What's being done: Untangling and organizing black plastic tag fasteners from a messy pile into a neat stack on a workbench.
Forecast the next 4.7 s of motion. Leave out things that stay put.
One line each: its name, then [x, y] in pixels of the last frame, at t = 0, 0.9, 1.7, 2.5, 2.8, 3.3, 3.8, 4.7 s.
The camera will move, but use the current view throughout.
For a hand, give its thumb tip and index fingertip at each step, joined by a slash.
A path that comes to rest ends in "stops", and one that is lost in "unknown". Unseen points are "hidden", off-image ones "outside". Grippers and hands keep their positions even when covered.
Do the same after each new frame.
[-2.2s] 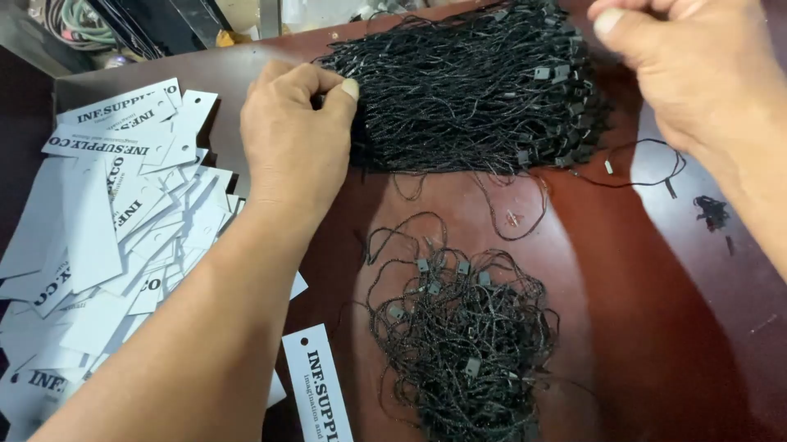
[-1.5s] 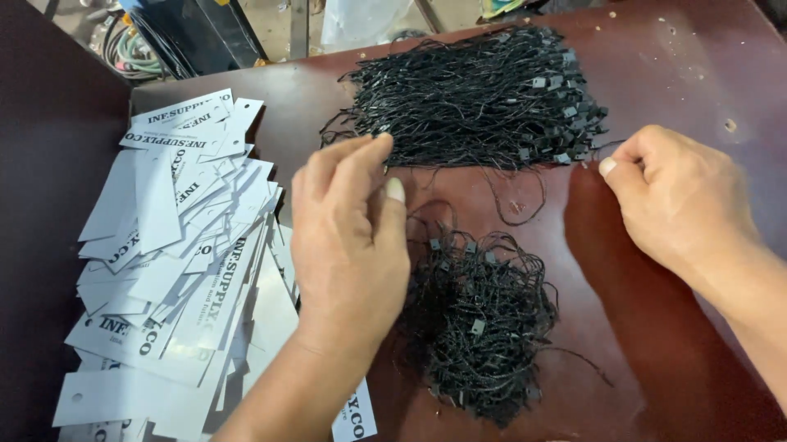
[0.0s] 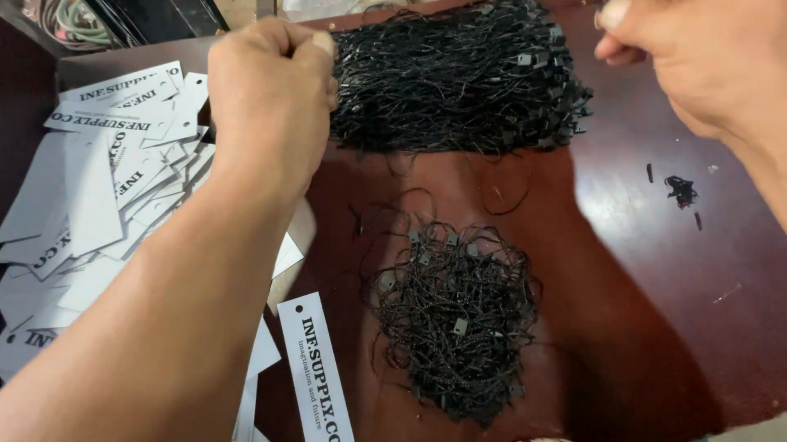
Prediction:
black string tag fastener: hidden hidden hidden [510, 249] [526, 260] [515, 230] [561, 233] [490, 207]
left hand: [318, 50]/[329, 76] [323, 61]/[334, 50] [439, 292]/[439, 248] [494, 218]/[498, 189] [462, 252]/[467, 227] [471, 279]/[474, 247] [520, 268]/[484, 172] [374, 230]/[380, 240]
right hand: [612, 15]/[606, 37] [628, 10]/[663, 31] [535, 238]/[529, 191] [558, 253]/[521, 251] [573, 255]/[539, 266] [531, 206]/[527, 198] [593, 183]/[573, 169] [599, 194]/[590, 176]

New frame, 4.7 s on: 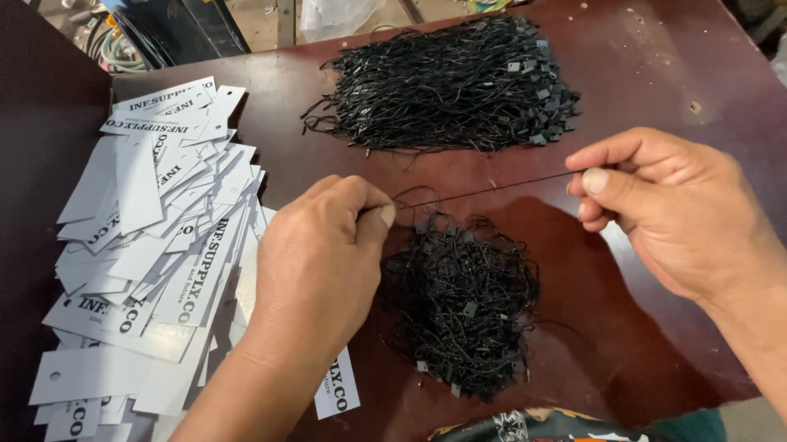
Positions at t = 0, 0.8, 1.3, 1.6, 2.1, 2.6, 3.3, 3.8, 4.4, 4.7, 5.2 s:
black string tag fastener: [484, 190] [470, 51] [452, 63] hidden hidden hidden hidden hidden hidden hidden hidden
black string tag fastener: hidden hidden hidden hidden hidden hidden [532, 259] [549, 246] [548, 241] [536, 245] [545, 254]
left hand: [381, 208]/[386, 219] [345, 77]/[350, 90] [340, 89]/[351, 96] [334, 82]/[344, 79] [457, 281]/[435, 230] [483, 334]/[455, 252] [453, 274]/[447, 222] [529, 266]/[531, 265] [529, 256]/[536, 260] [496, 250]/[495, 264] [524, 261]/[521, 280]
right hand: [585, 180]/[576, 164] [595, 29]/[615, 29] [550, 37]/[569, 22] [569, 27]/[606, 28] [551, 267]/[539, 257] [499, 307]/[480, 293] [547, 256]/[553, 246] [572, 224]/[584, 221] [567, 231]/[572, 219] [576, 242]/[563, 231] [565, 238]/[563, 235]

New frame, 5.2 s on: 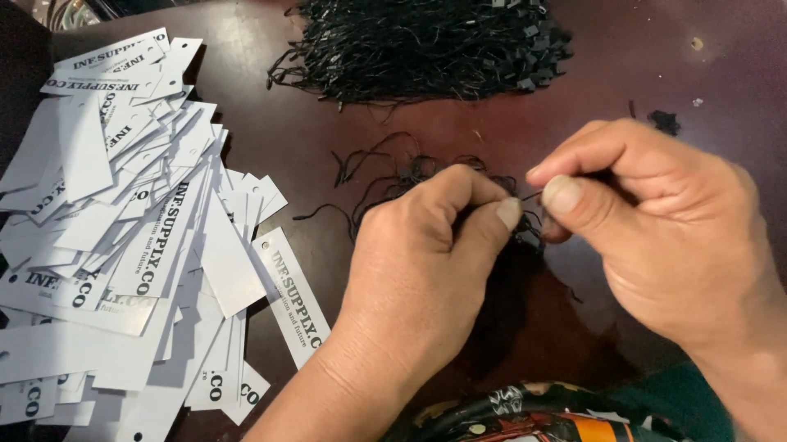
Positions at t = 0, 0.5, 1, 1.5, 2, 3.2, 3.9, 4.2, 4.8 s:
tangled pile of black tag fasteners: [507, 264] [507, 264] [507, 264] [507, 264] [507, 264] [456, 205] [452, 206] [559, 235] [470, 216]
black string tag fastener: [529, 198] [525, 150] [481, 151] [508, 172] [510, 156] [526, 159] [519, 163] [575, 153] [567, 158]
left hand: [506, 206]/[502, 228] [459, 182]/[467, 187] [414, 155]/[426, 169] [431, 207]/[429, 225] [465, 160]/[476, 187] [472, 231]/[456, 233] [464, 242]/[454, 242] [517, 275]/[511, 232] [468, 222]/[518, 161]
right hand: [551, 180]/[548, 176] [596, 118]/[596, 100] [545, 140]/[544, 144] [545, 152]/[544, 158] [555, 157]/[549, 159] [559, 158]/[552, 161] [549, 162]/[547, 167] [600, 151]/[606, 146] [661, 129]/[647, 129]

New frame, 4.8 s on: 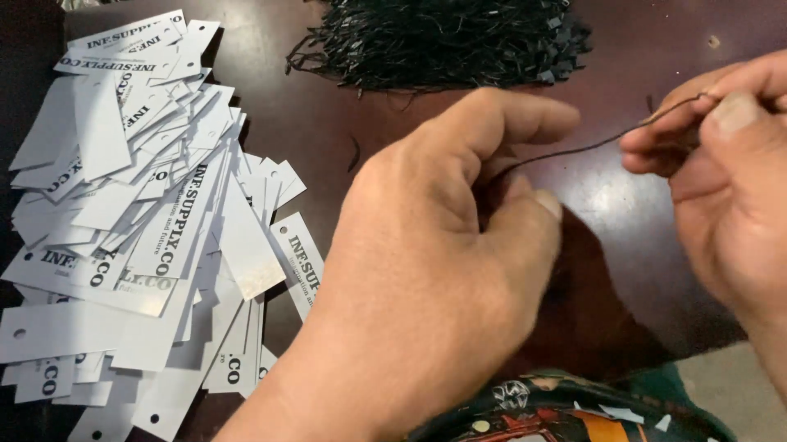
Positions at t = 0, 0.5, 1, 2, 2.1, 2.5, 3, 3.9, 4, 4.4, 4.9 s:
tangled pile of black tag fasteners: [492, 203] [545, 259] [497, 246] stops
black string tag fastener: [590, 146] [574, 134] [562, 199] [587, 189] [588, 191] [576, 190] [557, 189] [502, 153] [504, 148] [506, 152] [498, 154]
left hand: [506, 201]/[554, 142] [521, 211]/[541, 162] [533, 202]/[532, 235] [431, 250]/[426, 262] [441, 260]/[429, 271] [446, 264]/[428, 271] [440, 257]/[431, 269] [422, 133]/[433, 157] [415, 121]/[426, 147] [434, 136]/[432, 151] [420, 129]/[424, 144]
right hand: [689, 117]/[674, 117] [649, 178]/[646, 170] [635, 161]/[630, 159] [644, 190]/[636, 178] [642, 194]/[634, 185] [635, 203]/[616, 208] [605, 198]/[601, 194] [586, 115]/[578, 106] [581, 104]/[573, 96] [578, 106]/[567, 106] [570, 91]/[573, 95]

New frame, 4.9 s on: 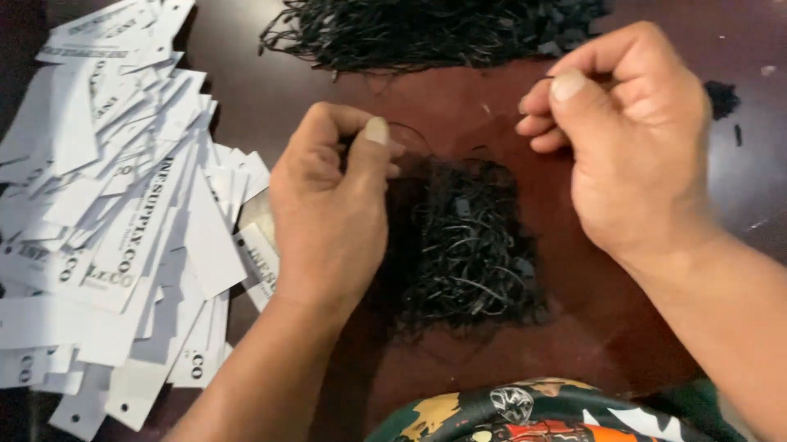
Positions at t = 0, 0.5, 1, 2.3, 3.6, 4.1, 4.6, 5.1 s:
black string tag fastener: [467, 153] [469, 148] [479, 126] outside outside hidden hidden hidden
left hand: [375, 128]/[380, 144] [387, 139]/[384, 155] [372, 128]/[379, 148] outside outside/[316, 16] outside [380, 160]/[378, 135] [502, 223]/[469, 153]
right hand: [557, 78]/[560, 82] [544, 86]/[546, 87] [582, 64]/[584, 59] outside outside outside [549, 209]/[533, 196] [553, 220]/[547, 207]

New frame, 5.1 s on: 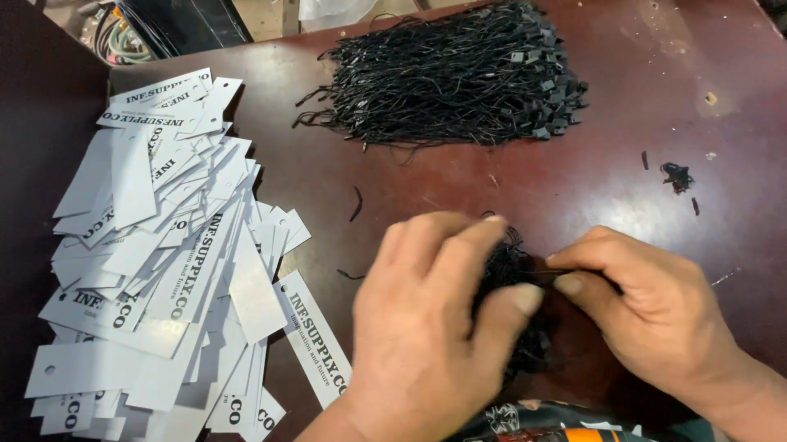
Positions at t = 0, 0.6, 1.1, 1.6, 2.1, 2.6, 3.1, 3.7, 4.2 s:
black string tag fastener: [541, 273] [572, 279] [582, 276] [591, 224] [567, 225] [599, 207] [526, 213] [526, 222] [488, 204]
left hand: [530, 287]/[500, 229] [545, 279]/[530, 290] [505, 251]/[478, 201] [564, 258]/[564, 275] [529, 275]/[536, 254] [571, 241]/[590, 247] [436, 201]/[425, 264] [485, 208]/[486, 256] [376, 203]/[376, 234]
right hand: [559, 278]/[553, 267] [596, 273]/[590, 264] [629, 251]/[636, 230] [629, 206]/[625, 200] [609, 210]/[601, 217] [610, 210]/[614, 208] [624, 206]/[624, 207] [557, 235]/[544, 229] [596, 192]/[583, 173]

